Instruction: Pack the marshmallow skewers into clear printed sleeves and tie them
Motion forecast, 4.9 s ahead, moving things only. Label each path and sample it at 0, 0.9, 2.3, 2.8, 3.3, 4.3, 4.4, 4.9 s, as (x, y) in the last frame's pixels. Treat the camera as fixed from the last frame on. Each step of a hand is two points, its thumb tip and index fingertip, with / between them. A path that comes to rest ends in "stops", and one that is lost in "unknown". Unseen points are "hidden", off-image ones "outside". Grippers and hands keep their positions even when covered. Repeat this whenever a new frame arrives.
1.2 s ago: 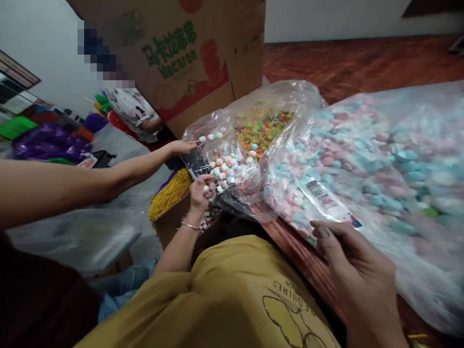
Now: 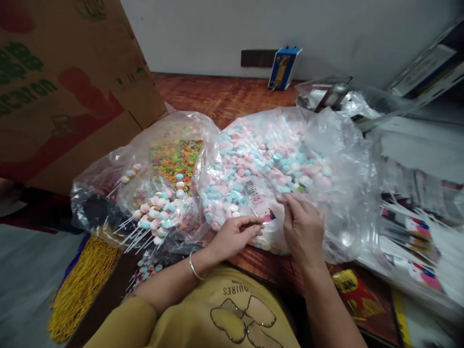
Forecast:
clear printed sleeve: (261, 206) (256, 217) hidden hidden (139, 213) (240, 205) (242, 206) (248, 210)
marshmallow skewer: (130, 174) (130, 174) (130, 174) (128, 177) (167, 175) (283, 235) (284, 236) (303, 234)
left hand: (264, 228)/(267, 224) (260, 212)/(251, 217) (130, 181)/(135, 187) (119, 189)/(114, 192) (141, 200)/(143, 207) (242, 190)/(236, 197) (243, 193)/(237, 197) (248, 200)/(243, 204)
right hand: (285, 204)/(279, 197) (268, 220)/(267, 233) (204, 211)/(201, 213) (190, 215)/(191, 224) (185, 217)/(178, 213) (303, 272)/(292, 263) (305, 275)/(292, 264) (307, 272)/(297, 263)

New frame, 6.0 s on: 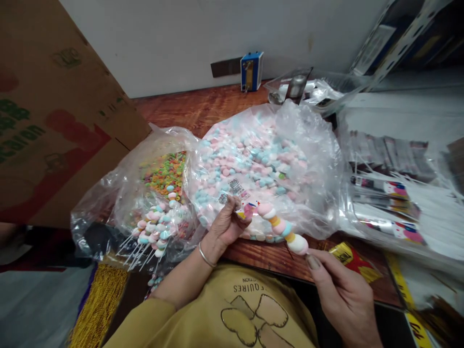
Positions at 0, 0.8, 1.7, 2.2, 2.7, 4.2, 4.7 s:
clear printed sleeve: (236, 206) (243, 207) (247, 197) (246, 195) (250, 192) (249, 194) (248, 198)
marshmallow skewer: (282, 227) (272, 233) (262, 223) (260, 214) (263, 213) (260, 205) (257, 211)
left hand: (236, 193)/(236, 205) (243, 199)/(239, 206) (260, 191)/(257, 192) (252, 190)/(259, 194) (258, 190)/(264, 198) (258, 188)/(263, 188) (255, 179)/(255, 187)
right hand: (307, 262)/(295, 253) (300, 267)/(295, 257) (277, 256)/(273, 247) (273, 247)/(270, 241) (274, 241)/(268, 254) (278, 240)/(271, 234) (271, 245)/(267, 236)

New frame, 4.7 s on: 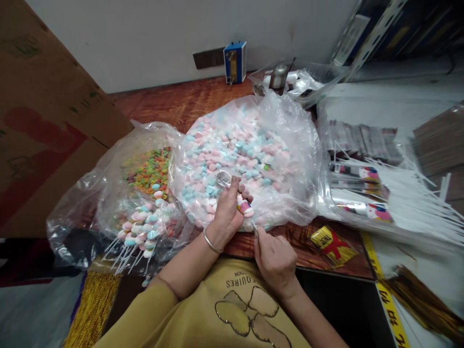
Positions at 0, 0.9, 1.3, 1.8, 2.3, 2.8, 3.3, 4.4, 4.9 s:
clear printed sleeve: (233, 191) (234, 187) (239, 193) (245, 190) (258, 190) (256, 185) (250, 186) (239, 195) (238, 191)
marshmallow skewer: (241, 203) (244, 201) (245, 204) (251, 198) (262, 196) (261, 194) (257, 195) (242, 201) (243, 200)
left hand: (239, 172)/(240, 180) (245, 175)/(245, 176) (250, 172)/(246, 183) (257, 193)/(263, 191) (260, 207)/(263, 201) (257, 212)/(261, 202) (256, 215)/(261, 211) (232, 173)/(245, 180) (228, 171)/(238, 181)
right hand: (257, 235)/(253, 227) (263, 231)/(254, 237) (256, 232)/(252, 224) (269, 222)/(261, 232) (272, 222)/(262, 229) (270, 223)/(261, 230) (270, 221)/(262, 230) (259, 227)/(248, 236) (261, 234)/(256, 226)

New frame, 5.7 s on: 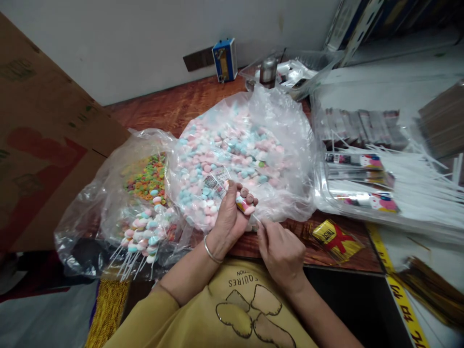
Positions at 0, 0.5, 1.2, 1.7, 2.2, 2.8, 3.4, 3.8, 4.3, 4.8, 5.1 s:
clear printed sleeve: (233, 192) (234, 191) (240, 188) (263, 181) (263, 182) (264, 191) (249, 191) (247, 193) (251, 190) (252, 197) (216, 178)
marshmallow skewer: (241, 200) (241, 196) (242, 191) (263, 183) (263, 184) (264, 191) (249, 191) (247, 193) (252, 192) (252, 199) (216, 178)
left hand: (233, 177)/(241, 188) (241, 185)/(252, 193) (257, 190)/(259, 190) (264, 212)/(263, 205) (270, 208)/(263, 212) (267, 218)/(264, 226) (265, 207)/(263, 211) (267, 210)/(264, 211) (268, 215)/(269, 216) (263, 223)/(259, 227) (237, 201)/(233, 202)
right hand: (258, 224)/(257, 222) (261, 219)/(258, 231) (262, 225)/(256, 232) (270, 225)/(264, 228) (269, 227)/(266, 219) (271, 225)/(265, 225) (264, 228)/(259, 231) (266, 220)/(268, 212) (272, 219)/(270, 220) (263, 228)/(259, 229) (330, 248)/(325, 253)

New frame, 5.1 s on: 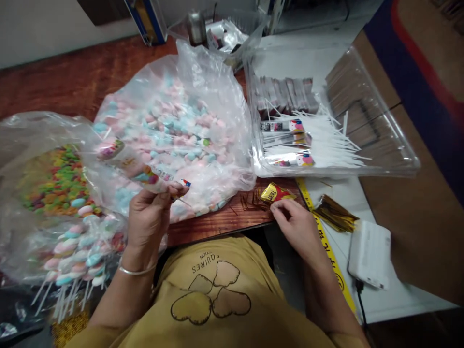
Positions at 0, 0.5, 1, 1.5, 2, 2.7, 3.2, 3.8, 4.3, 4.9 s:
clear printed sleeve: (138, 168) (167, 169) (214, 185) (220, 180) (212, 168) (192, 216) (205, 207) (201, 201) outside hidden
marshmallow skewer: (138, 168) (167, 171) (214, 185) (219, 181) (212, 169) (196, 213) (207, 206) (202, 203) outside hidden
gold twist tie: hidden hidden (209, 207) (208, 195) (206, 194) (210, 199) (216, 203) (209, 216) hidden hidden
left hand: (173, 190)/(172, 191) (181, 190)/(183, 196) (191, 196)/(202, 196) (200, 197)/(207, 194) (203, 191)/(206, 195) (183, 230)/(189, 225) (156, 230)/(217, 222) (161, 224)/(201, 200) (7, 328)/outside outside
right hand: (272, 208)/(270, 212) (237, 212)/(238, 216) (221, 218)/(219, 221) (212, 201)/(213, 204) (212, 197)/(211, 189) (219, 204)/(216, 208) (218, 209)/(218, 217) (207, 223)/(207, 219) (154, 247)/(148, 252) (183, 187)/(186, 186)

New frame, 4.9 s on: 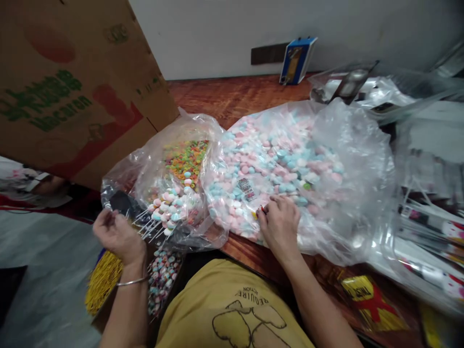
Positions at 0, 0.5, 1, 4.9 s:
clear printed sleeve: (251, 198) (267, 212) (263, 219) hidden
left hand: (124, 217)/(114, 214) (266, 211)/(270, 208) (271, 215)/(263, 221) unknown
right hand: (262, 209)/(264, 209) (283, 219)/(282, 218) (276, 224)/(277, 239) (158, 210)/(158, 213)

